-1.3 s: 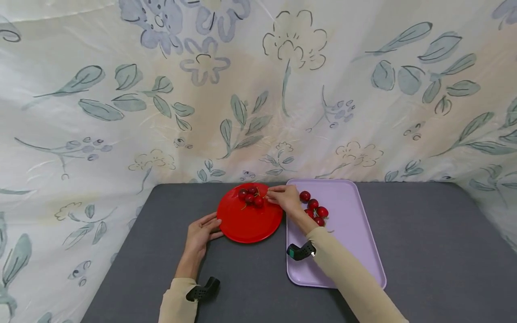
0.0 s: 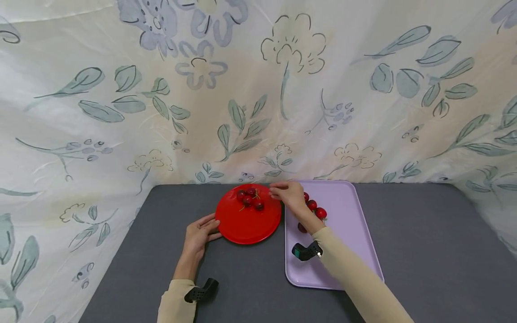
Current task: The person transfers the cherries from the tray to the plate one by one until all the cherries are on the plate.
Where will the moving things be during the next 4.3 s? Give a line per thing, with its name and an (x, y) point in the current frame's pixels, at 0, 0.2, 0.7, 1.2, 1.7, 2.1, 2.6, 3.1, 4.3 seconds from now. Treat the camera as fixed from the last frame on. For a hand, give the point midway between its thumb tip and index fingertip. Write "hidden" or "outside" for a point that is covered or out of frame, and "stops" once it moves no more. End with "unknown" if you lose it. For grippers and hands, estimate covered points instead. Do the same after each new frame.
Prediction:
red cherry: (317, 224) (317, 224) (317, 224) (317, 224) (317, 224) (317, 224) (317, 224) (316, 224) (307, 209)
right hand: (272, 188) (277, 186) (284, 186) (297, 201) (313, 215) (326, 229) (328, 236) (328, 235) (322, 212)

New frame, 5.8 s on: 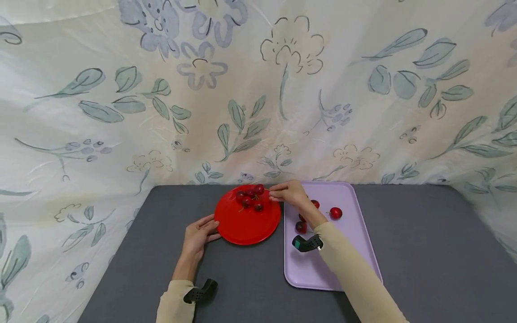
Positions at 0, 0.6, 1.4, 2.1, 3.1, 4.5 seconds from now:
right hand: (272, 191) (268, 196) (269, 196) (288, 186) (336, 193) (348, 214)

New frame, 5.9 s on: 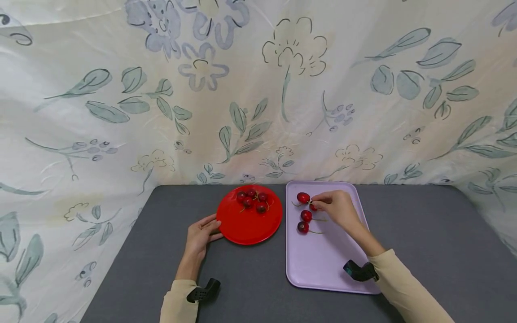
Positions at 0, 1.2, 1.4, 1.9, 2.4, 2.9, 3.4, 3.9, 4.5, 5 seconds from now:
red cherry: (303, 197) (269, 198) (264, 200) (256, 202) stops
right hand: (315, 203) (278, 201) (272, 201) (267, 202) (268, 202) (268, 202) (267, 203) (272, 197) (294, 189) (315, 198)

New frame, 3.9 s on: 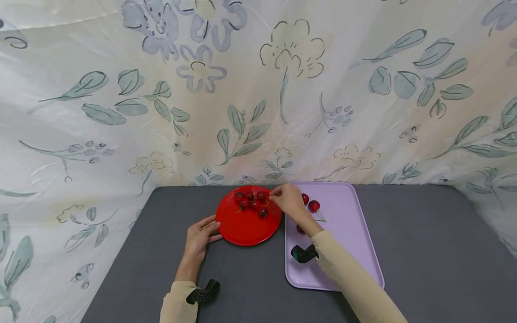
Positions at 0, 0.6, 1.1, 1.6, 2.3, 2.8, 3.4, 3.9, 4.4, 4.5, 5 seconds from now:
red cherry: (313, 205) (313, 205) (313, 205) (313, 205) (315, 204) (307, 197) (290, 196) (277, 194) (264, 201) stops
right hand: (271, 197) (293, 188) (314, 197) (324, 216) (326, 211) (317, 204) (300, 201) (287, 199) (275, 204) stops

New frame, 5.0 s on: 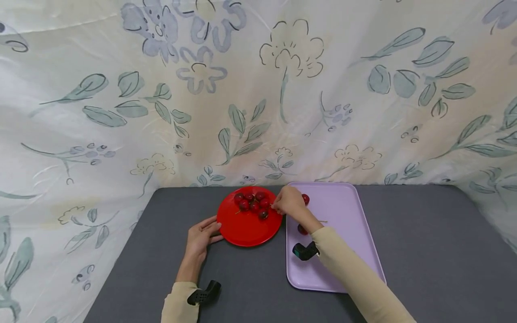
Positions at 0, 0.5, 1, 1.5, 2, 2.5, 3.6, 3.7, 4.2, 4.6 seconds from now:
red cherry: (305, 219) (305, 219) (305, 219) (305, 219) (305, 219) (306, 218) (298, 205) (296, 204) (284, 206) (271, 209)
right hand: (274, 208) (274, 208) (281, 197) (294, 199) (315, 215) (315, 225) (310, 211) (307, 210) (293, 213) (281, 217)

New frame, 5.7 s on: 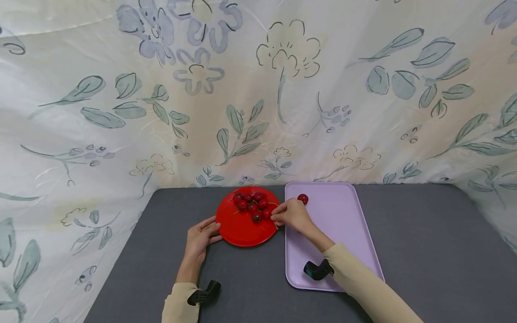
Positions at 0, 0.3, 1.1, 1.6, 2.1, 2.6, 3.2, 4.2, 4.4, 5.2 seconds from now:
dark red cherry: (302, 229) (302, 229) (302, 229) (302, 229) (303, 230) (304, 226) (294, 216) (268, 221) (262, 225) (255, 231)
right hand: (272, 218) (271, 218) (297, 211) (312, 224) (312, 235) (314, 233) (304, 223) (277, 226) (271, 229) (262, 231)

